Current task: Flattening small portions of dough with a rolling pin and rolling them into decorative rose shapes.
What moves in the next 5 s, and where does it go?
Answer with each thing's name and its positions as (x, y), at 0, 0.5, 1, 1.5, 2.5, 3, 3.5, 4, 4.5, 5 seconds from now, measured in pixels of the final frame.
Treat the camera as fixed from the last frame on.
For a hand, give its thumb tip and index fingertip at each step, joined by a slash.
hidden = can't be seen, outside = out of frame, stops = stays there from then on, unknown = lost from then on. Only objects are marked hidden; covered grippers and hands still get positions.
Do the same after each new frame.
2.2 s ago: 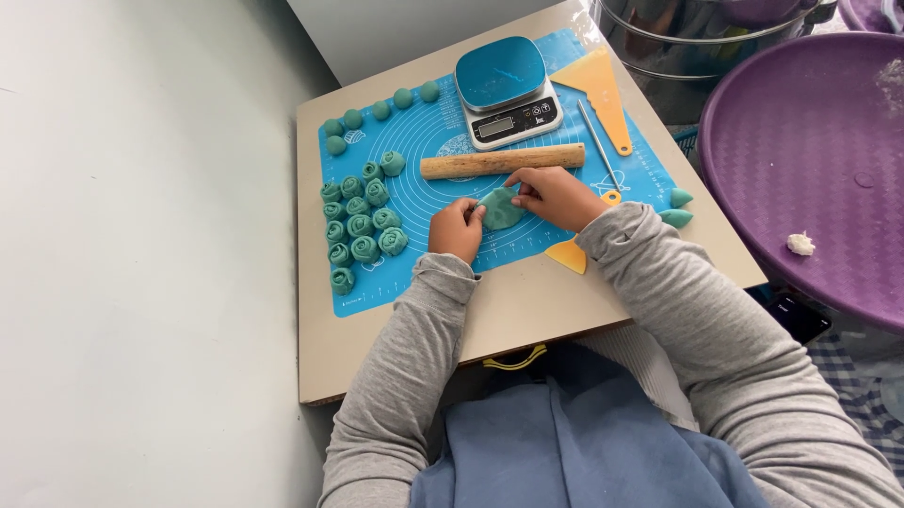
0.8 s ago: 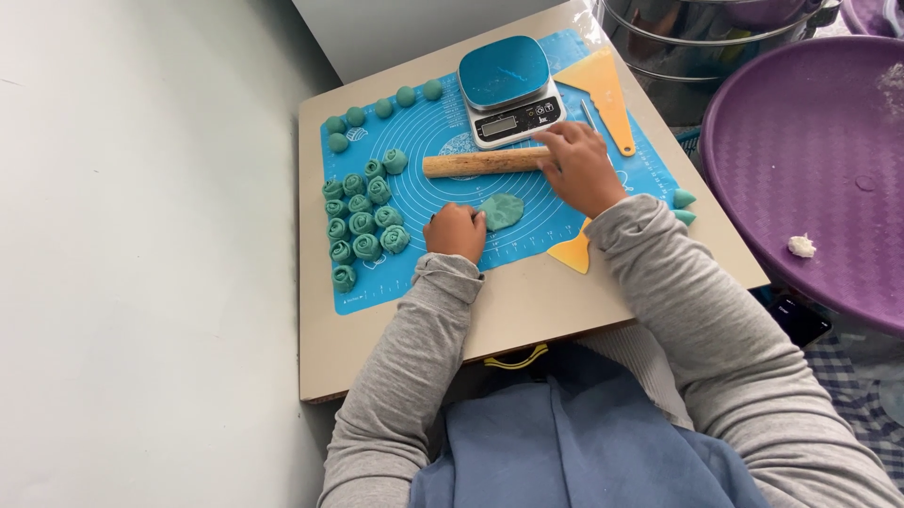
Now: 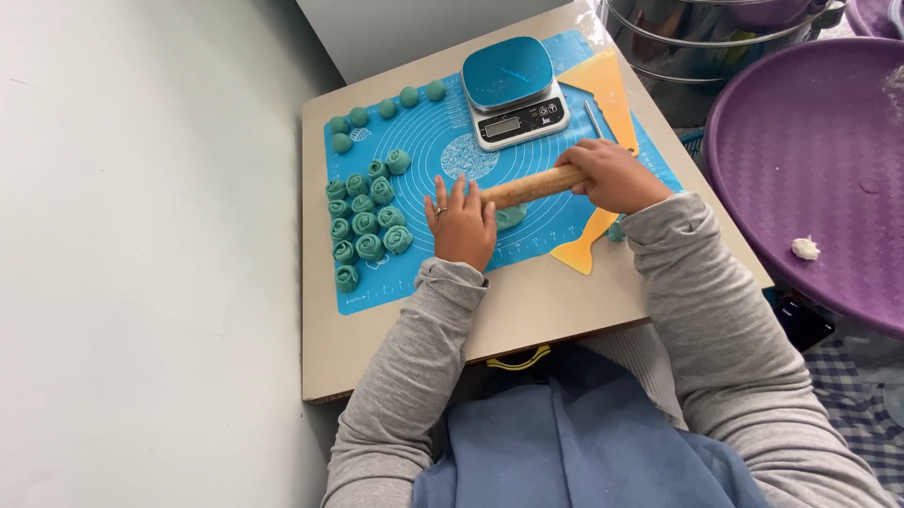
left hand: (489, 206)/(475, 185) (496, 207)/(472, 186) (483, 209)/(472, 204) (480, 189)/(469, 183) (489, 214)/(487, 217) (507, 201)/(476, 180) (490, 209)/(484, 185) (484, 211)/(483, 184) (480, 213)/(482, 186) (478, 217)/(478, 190)
right hand: (571, 191)/(562, 167) (543, 174)/(548, 148) (547, 178)/(549, 157) (538, 159)/(545, 131) (550, 185)/(551, 182) (524, 193)/(534, 156) (535, 183)/(532, 173) (551, 169)/(552, 166) (552, 169)/(556, 167) (546, 189)/(547, 173)

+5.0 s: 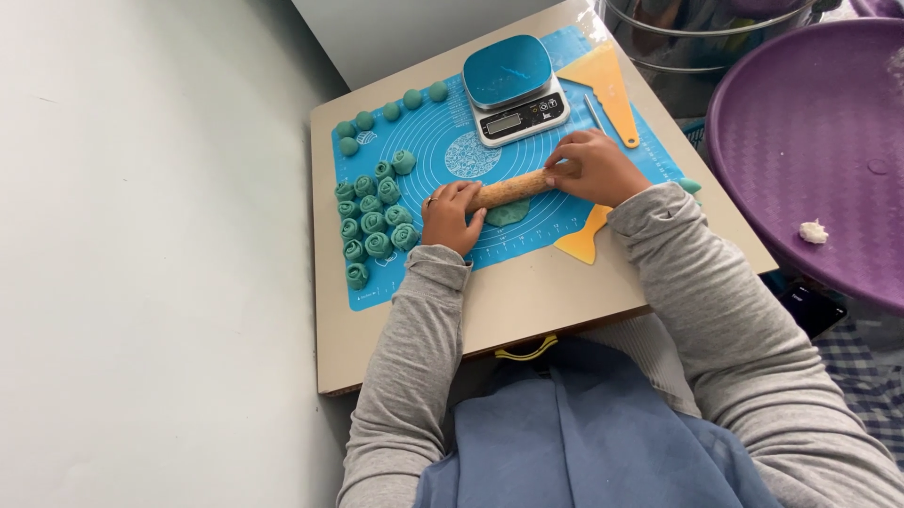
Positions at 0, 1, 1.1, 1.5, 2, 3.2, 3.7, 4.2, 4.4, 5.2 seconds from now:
left hand: (481, 211)/(481, 185) (477, 207)/(477, 193) (473, 197)/(471, 185) (477, 221)/(477, 212) (475, 214)/(473, 202) (471, 218)/(476, 206) (457, 204)/(471, 193) (466, 201)/(473, 197) (463, 207)/(473, 202) (466, 186)/(459, 191)
right hand: (547, 180)/(547, 165) (555, 184)/(544, 166) (553, 171)/(541, 155) (556, 182)/(549, 172) (556, 167)/(550, 162) (573, 171)/(552, 168) (572, 173)/(535, 154) (582, 173)/(541, 159) (581, 173)/(550, 164) (544, 175)/(539, 152)

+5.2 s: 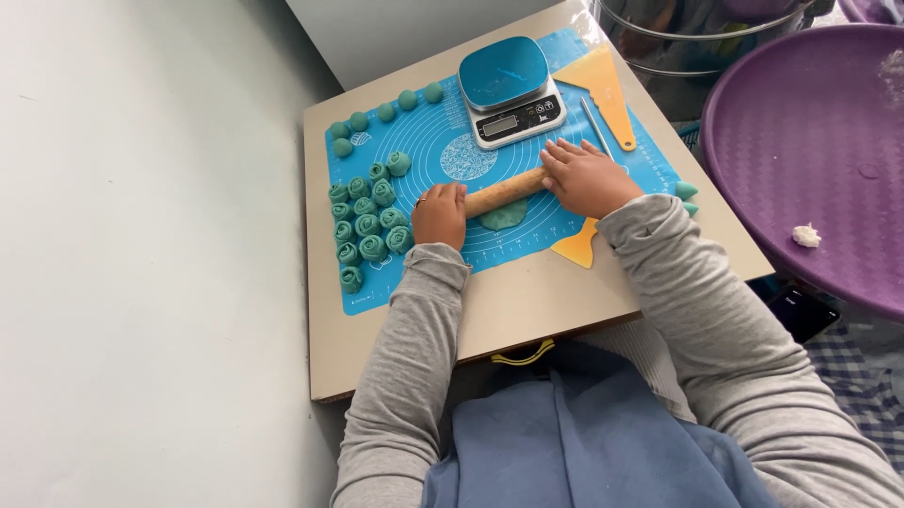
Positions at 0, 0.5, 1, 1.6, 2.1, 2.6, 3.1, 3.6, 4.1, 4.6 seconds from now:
left hand: (465, 188)/(458, 193) (487, 214)/(490, 212) (485, 213)/(490, 209) (482, 217)/(480, 186) (482, 218)/(480, 186) (481, 218)/(480, 186) (480, 216)/(480, 186) (478, 216)/(479, 189) (477, 212)/(481, 188) (464, 200)/(468, 189)
right hand: (543, 178)/(539, 155) (554, 174)/(550, 168) (550, 177)/(549, 173) (535, 179)/(531, 155) (536, 184)/(528, 156) (534, 183)/(528, 156) (530, 185)/(525, 157) (530, 183)/(526, 157) (533, 177)/(527, 157) (537, 182)/(533, 159)

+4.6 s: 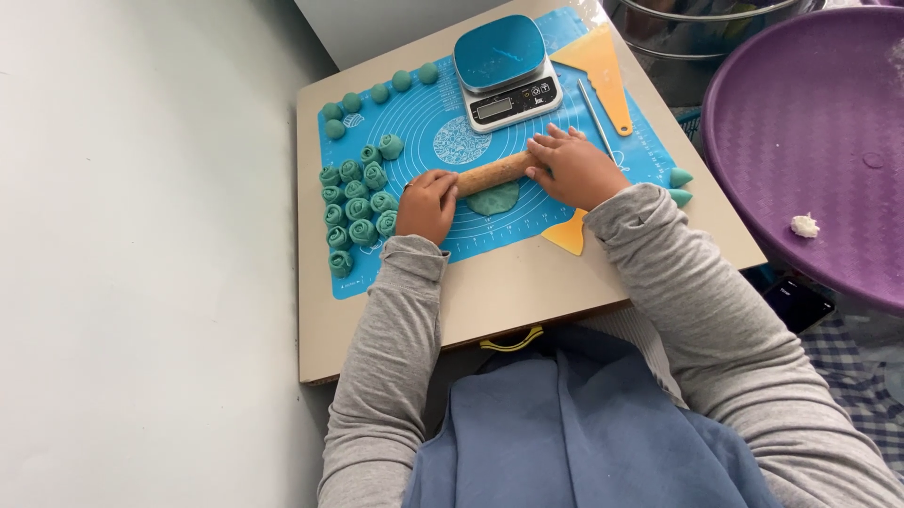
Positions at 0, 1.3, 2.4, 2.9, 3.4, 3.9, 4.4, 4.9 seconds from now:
right hand: (528, 170)/(525, 146) (550, 160)/(540, 154) stops

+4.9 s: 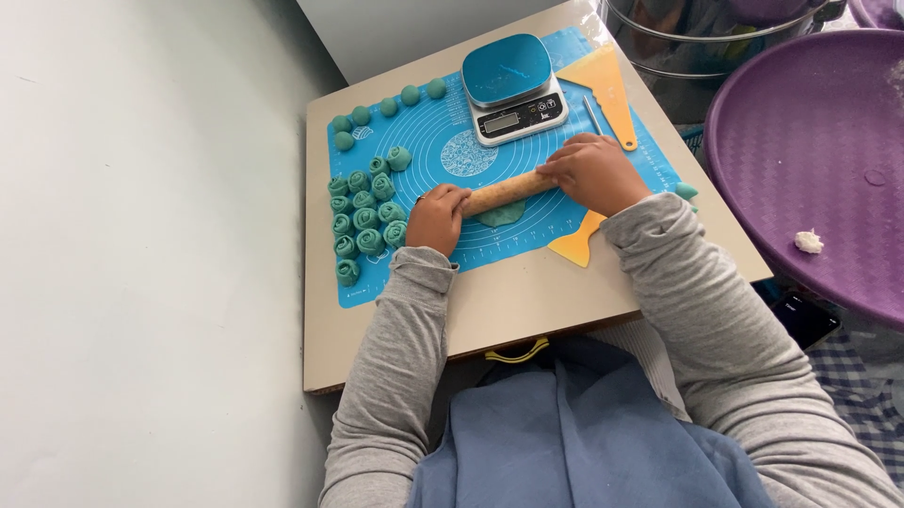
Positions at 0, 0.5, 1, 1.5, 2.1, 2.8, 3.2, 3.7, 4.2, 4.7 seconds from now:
wooden rolling pin: (507, 190) (512, 192) (514, 195) (514, 198) (515, 200) (518, 205) (509, 195) (507, 191) (506, 196) (513, 196)
left hand: (463, 202)/(470, 194) (472, 208)/(471, 197) (474, 221)/(475, 200) (471, 215)/(472, 206) (473, 220)/(473, 204) (480, 226)/(485, 216) (467, 214)/(468, 198) (469, 209)/(465, 193) (466, 209)/(470, 198) (477, 215)/(485, 199)
right hand: (557, 174)/(544, 169) (559, 173)/(554, 171) (559, 177)/(553, 173) (558, 186)/(552, 174) (558, 192)/(551, 179) (551, 204)/(551, 187) (556, 189)/(548, 172) (552, 175)/(540, 167) (546, 178)/(542, 169) (549, 184)/(542, 177)

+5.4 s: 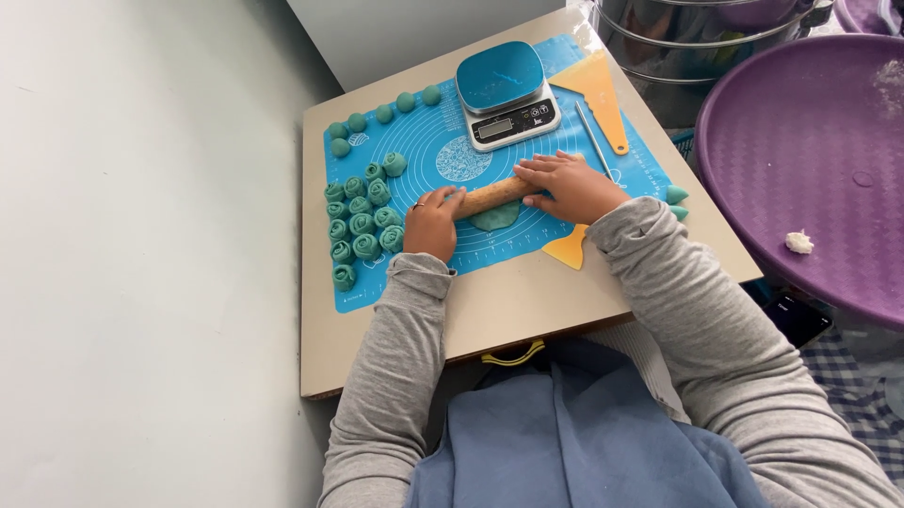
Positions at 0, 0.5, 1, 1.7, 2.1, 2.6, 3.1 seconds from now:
left hand: (446, 215)/(464, 194) (459, 212)/(468, 202) (471, 213)/(470, 207) (476, 211)/(468, 205) (475, 223)/(462, 186) (472, 216)/(463, 187) (306, 214)/(297, 216)
right hand: (523, 200)/(512, 172) (521, 190)/(523, 183) (522, 179)/(538, 190) (511, 191)/(530, 194) (505, 192)/(511, 168) (510, 181)/(507, 169) (617, 113)/(637, 110)

